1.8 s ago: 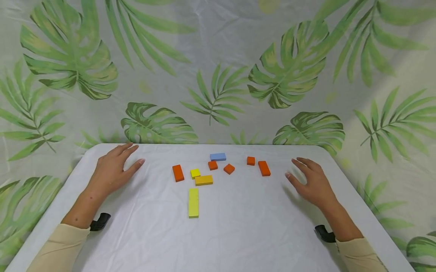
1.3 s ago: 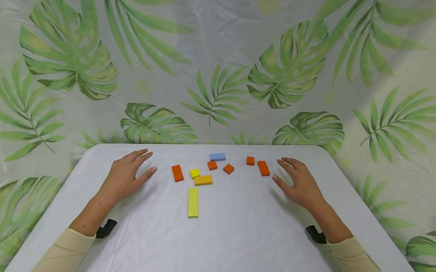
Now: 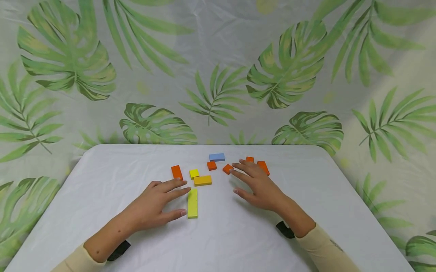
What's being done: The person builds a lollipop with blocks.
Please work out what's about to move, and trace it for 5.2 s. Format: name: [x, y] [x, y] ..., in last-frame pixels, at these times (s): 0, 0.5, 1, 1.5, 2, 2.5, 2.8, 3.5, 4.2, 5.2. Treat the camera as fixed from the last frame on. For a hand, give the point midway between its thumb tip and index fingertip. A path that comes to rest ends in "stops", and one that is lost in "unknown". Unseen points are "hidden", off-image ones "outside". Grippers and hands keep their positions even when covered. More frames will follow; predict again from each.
long yellow block: [193, 203] [193, 203] [193, 203] [194, 204] [197, 204] [201, 205] [204, 204] [210, 206] [215, 207] [225, 209]
amber rectangular block: [203, 181] [203, 181] [203, 181] [203, 181] [205, 182] [209, 183] [211, 183] [214, 184] stops
left hand: [192, 199] [197, 209] [198, 213] [199, 214] unknown
right hand: [235, 181] [218, 185] [206, 189] [206, 191] [210, 191] [218, 190] [220, 190] [224, 191] [227, 191] [228, 191]

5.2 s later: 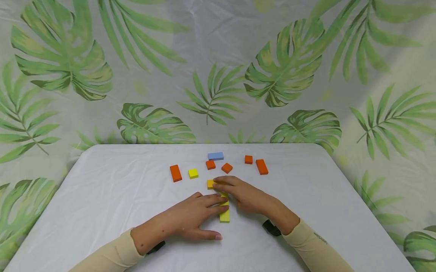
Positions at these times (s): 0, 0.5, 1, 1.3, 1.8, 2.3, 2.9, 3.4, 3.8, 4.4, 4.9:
right hand: [227, 190] [228, 191] [230, 192] [232, 193] [234, 195] [235, 196] [236, 199] stops

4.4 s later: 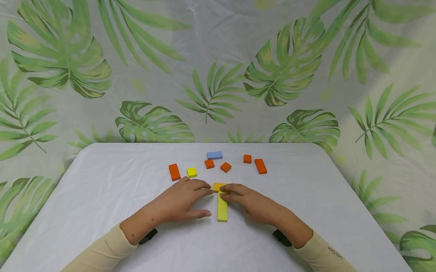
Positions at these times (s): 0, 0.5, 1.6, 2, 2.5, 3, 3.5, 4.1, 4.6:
small yellow square block: [192, 172] [192, 172] [195, 172] [196, 173] [198, 173] [204, 176] [209, 176] [215, 177] [217, 179]
left hand: [215, 202] [205, 188] [200, 183] [200, 183] [202, 184] [208, 187] [213, 188] [218, 190] [219, 193]

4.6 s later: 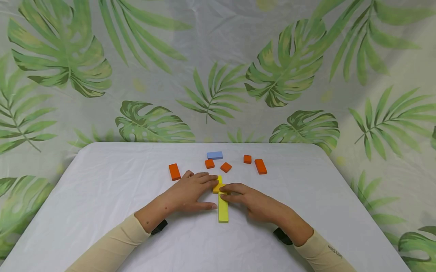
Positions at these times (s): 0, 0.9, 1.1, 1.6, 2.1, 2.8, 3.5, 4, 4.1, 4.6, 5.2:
small red-orange square block: [225, 167] [225, 167] [225, 167] [225, 167] [225, 167] [226, 167] [227, 170] [228, 173] [228, 174] [227, 177] [226, 180]
right hand: [235, 199] [234, 194] [236, 191] [237, 182] [236, 174] [234, 172] [234, 176] [235, 179] [235, 180] [234, 184] [233, 186]

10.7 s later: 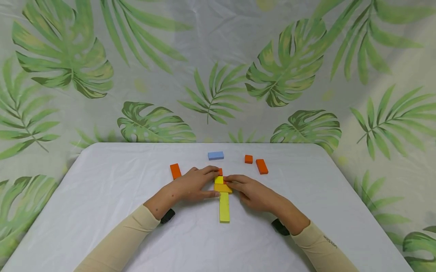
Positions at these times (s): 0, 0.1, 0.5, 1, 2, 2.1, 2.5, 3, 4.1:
small red-orange square block: [249, 159] [249, 159] [249, 159] [249, 159] [249, 159] [249, 159] [248, 159] [247, 160] [234, 168]
right hand: [235, 187] [235, 187] [235, 187] [235, 185] [251, 163] [252, 163] [252, 165] [250, 166] [239, 174]

